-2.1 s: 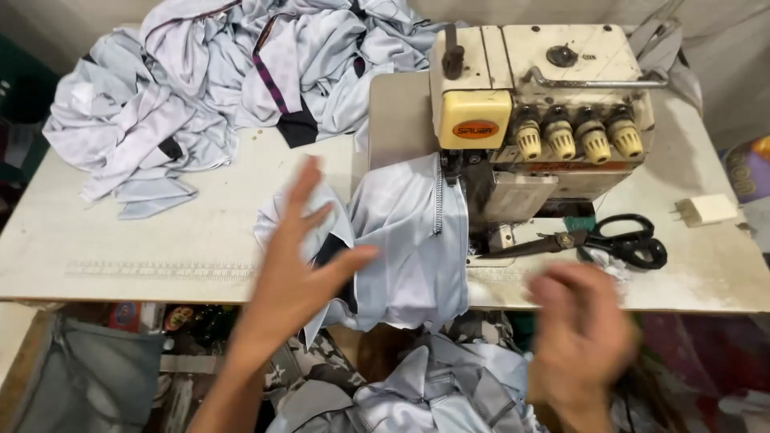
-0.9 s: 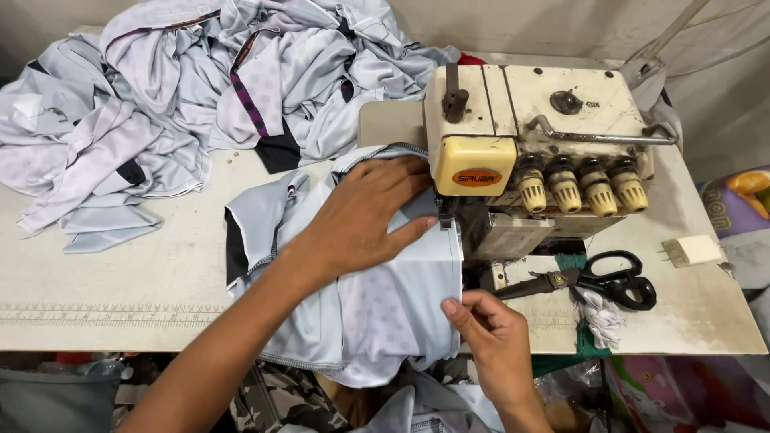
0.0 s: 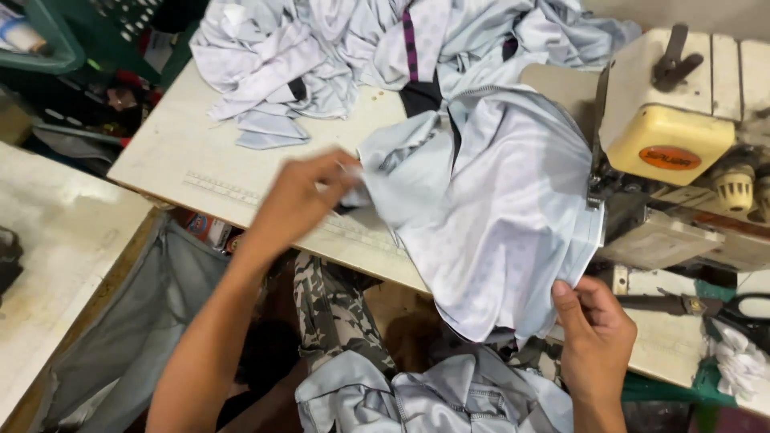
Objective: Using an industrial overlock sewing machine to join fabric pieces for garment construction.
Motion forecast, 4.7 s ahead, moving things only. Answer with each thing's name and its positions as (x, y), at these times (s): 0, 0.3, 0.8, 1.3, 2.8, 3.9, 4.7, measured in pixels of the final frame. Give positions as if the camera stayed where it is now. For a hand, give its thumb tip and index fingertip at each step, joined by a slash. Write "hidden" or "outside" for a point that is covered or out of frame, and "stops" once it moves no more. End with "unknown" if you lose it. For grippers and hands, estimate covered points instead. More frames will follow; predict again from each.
pale blue and lilac garment with black panel: (493, 204) (455, 190) (468, 174) (490, 214) (477, 164) (473, 132) (450, 125)
pale blue and lilac garment piece: hidden hidden hidden hidden hidden (564, 322) (561, 302)
left hand: (359, 176)/(368, 179) outside/(267, 42) outside (396, 238)/(405, 215) (585, 180)/(593, 161) (591, 183)/(593, 154) (594, 153)/(604, 119)
right hand: (560, 285)/(558, 283) (562, 285)/(561, 282) (567, 288)/(568, 284) (558, 285)/(555, 288) (560, 296)/(543, 301) (583, 267)/(556, 261) (565, 303)/(547, 293)

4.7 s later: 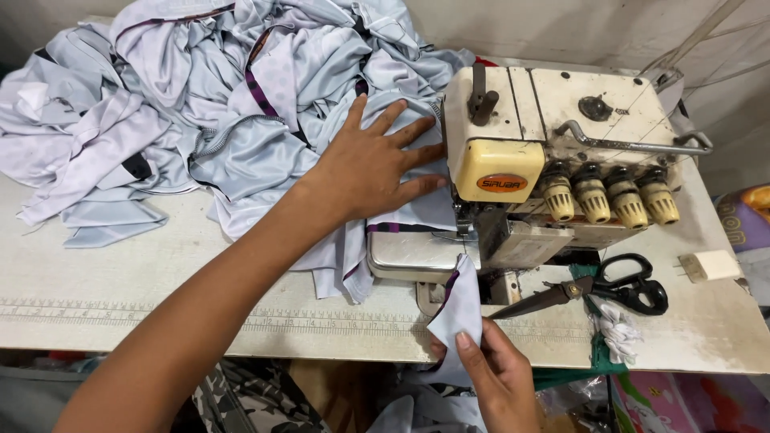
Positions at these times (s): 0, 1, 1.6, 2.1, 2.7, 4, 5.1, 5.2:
pale blue and lilac garment with black panel: (301, 180) (333, 183) stops
pale blue and lilac garment piece: (457, 331) (433, 350) (437, 308) (428, 297) (437, 336) (446, 337) (436, 327) (434, 329)
left hand: (445, 183)/(450, 145) (416, 361)/(425, 365) (409, 325)/(417, 304) (383, 270)/(416, 236) (470, 271)/(474, 273) (462, 284)/(465, 262) (459, 263)/(461, 250) (458, 263)/(460, 248)
right hand: (459, 334)/(445, 323) (454, 341)/(440, 334) (476, 337)/(491, 341) (456, 326)/(458, 299) (456, 299)/(470, 254) (468, 289)/(470, 252) (460, 284)/(469, 244) (460, 284)/(468, 245)

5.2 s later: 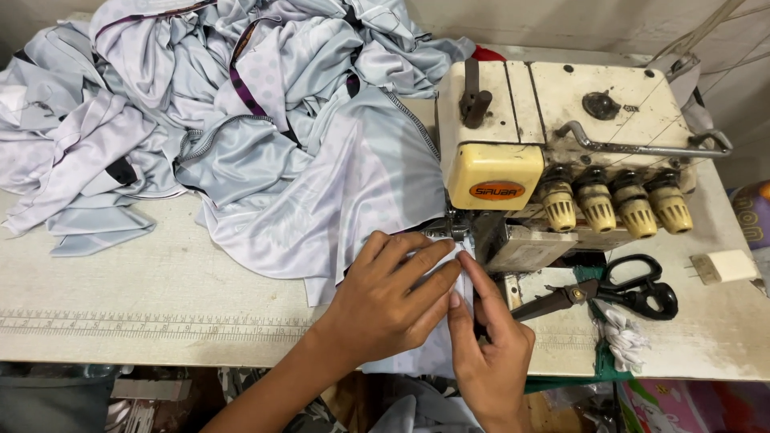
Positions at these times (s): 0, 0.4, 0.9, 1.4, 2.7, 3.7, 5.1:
pale blue and lilac garment piece: (427, 349) (437, 339) (433, 327) (422, 320) (412, 294) (412, 267) (403, 272)
left hand: (452, 280)/(455, 265) (450, 279)/(456, 257) (444, 273)/(454, 250) (446, 265)/(446, 237) (457, 289)/(458, 260) (401, 296)/(353, 281) (442, 196)/(448, 170)
right hand: (457, 299)/(465, 256) (459, 292)/(465, 258) (467, 305)/(482, 266) (463, 313)/(477, 299) (452, 356)/(456, 371) (453, 354)/(455, 371) (454, 331)/(469, 353)

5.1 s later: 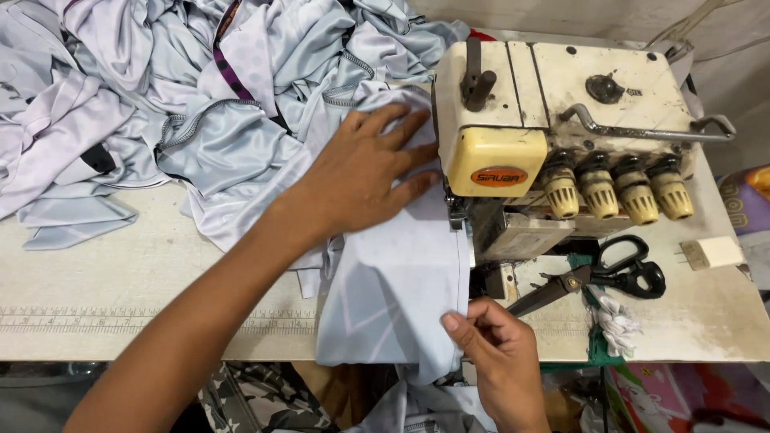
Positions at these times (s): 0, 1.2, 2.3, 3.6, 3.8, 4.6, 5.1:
pale blue and lilac garment piece: (397, 259) (390, 235) (372, 173) (381, 119) stops
pale blue and lilac garment piece: hidden hidden (446, 332) (378, 322) (406, 328) (432, 287) (430, 267)
left hand: (437, 179)/(443, 152) (437, 147)/(443, 121) (398, 44)/(372, 23) (367, 286)/(358, 282) (414, 312)/(383, 306) (396, 258)/(423, 250) (456, 269)/(465, 254)
right hand: (449, 317)/(464, 338) (451, 298)/(456, 313) (464, 313)/(457, 289) unknown

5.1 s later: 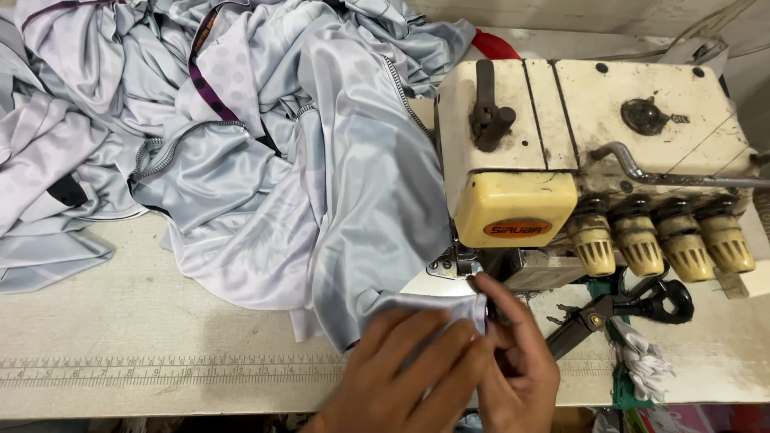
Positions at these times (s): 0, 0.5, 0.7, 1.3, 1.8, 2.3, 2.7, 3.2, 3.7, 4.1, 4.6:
pale blue and lilac garment piece: (433, 331) (447, 373) (450, 372) (445, 354) (434, 363) (438, 384) (428, 360) (422, 342) (416, 327) (405, 307) (413, 289)
left hand: (464, 349)/(474, 326) (456, 327)/(462, 302) (454, 328)/(464, 298) (444, 313)/(454, 288) (440, 304)/(450, 280) (461, 320)/(443, 303) (455, 298)/(443, 261) (415, 268)/(434, 248) (439, 254)/(451, 210) (417, 185)/(417, 127) (472, 311)/(451, 253)
right hand: (468, 331)/(481, 279) (471, 324)/(474, 291) (475, 316)/(475, 293) (473, 300)/(479, 287) (474, 294)/(495, 289) (479, 387)/(488, 376) (464, 382)/(475, 385) (457, 383)/(464, 395) (458, 372)/(467, 377) (455, 371)/(460, 363) (465, 382)/(460, 379)

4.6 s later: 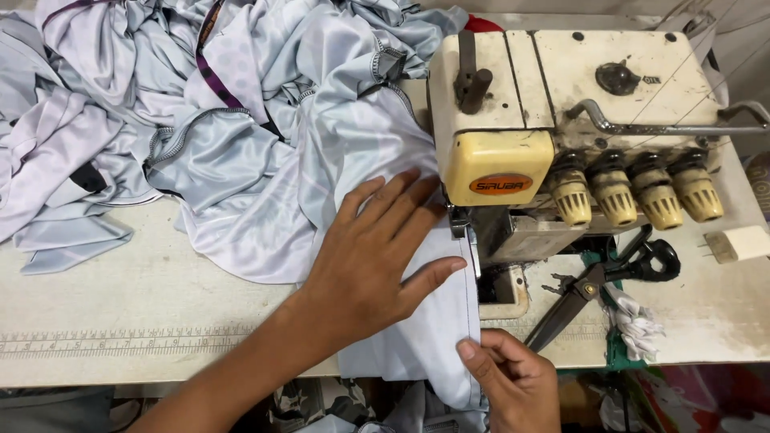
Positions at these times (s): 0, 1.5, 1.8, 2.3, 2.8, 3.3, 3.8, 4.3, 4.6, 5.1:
pale blue and lilac garment piece: (409, 253) (381, 219) (393, 219) (387, 246) (381, 217) (378, 223) (363, 220) (365, 203) (359, 192) (330, 182)
black tailor scissors: (599, 281) (599, 281) (599, 281) (599, 281) (599, 281) (599, 281) (599, 281) (599, 281) (592, 289) (630, 335)
left hand: (461, 260)/(441, 210) (458, 295)/(443, 274) (456, 276)/(444, 231) (426, 189)/(435, 151) (450, 244)/(431, 215) (431, 195)/(438, 172) (430, 148)/(433, 113) (428, 121)/(426, 79) (422, 107)/(418, 61) (306, 94)/(310, 93)
right hand: (462, 343)/(458, 342) (450, 349)/(445, 352) (457, 349)/(450, 351) (457, 310)/(454, 309) (461, 318)/(462, 307) (463, 292)/(457, 292) (453, 250)/(475, 304) (484, 297)/(487, 309) (575, 368)/(537, 317) (584, 368)/(591, 374)

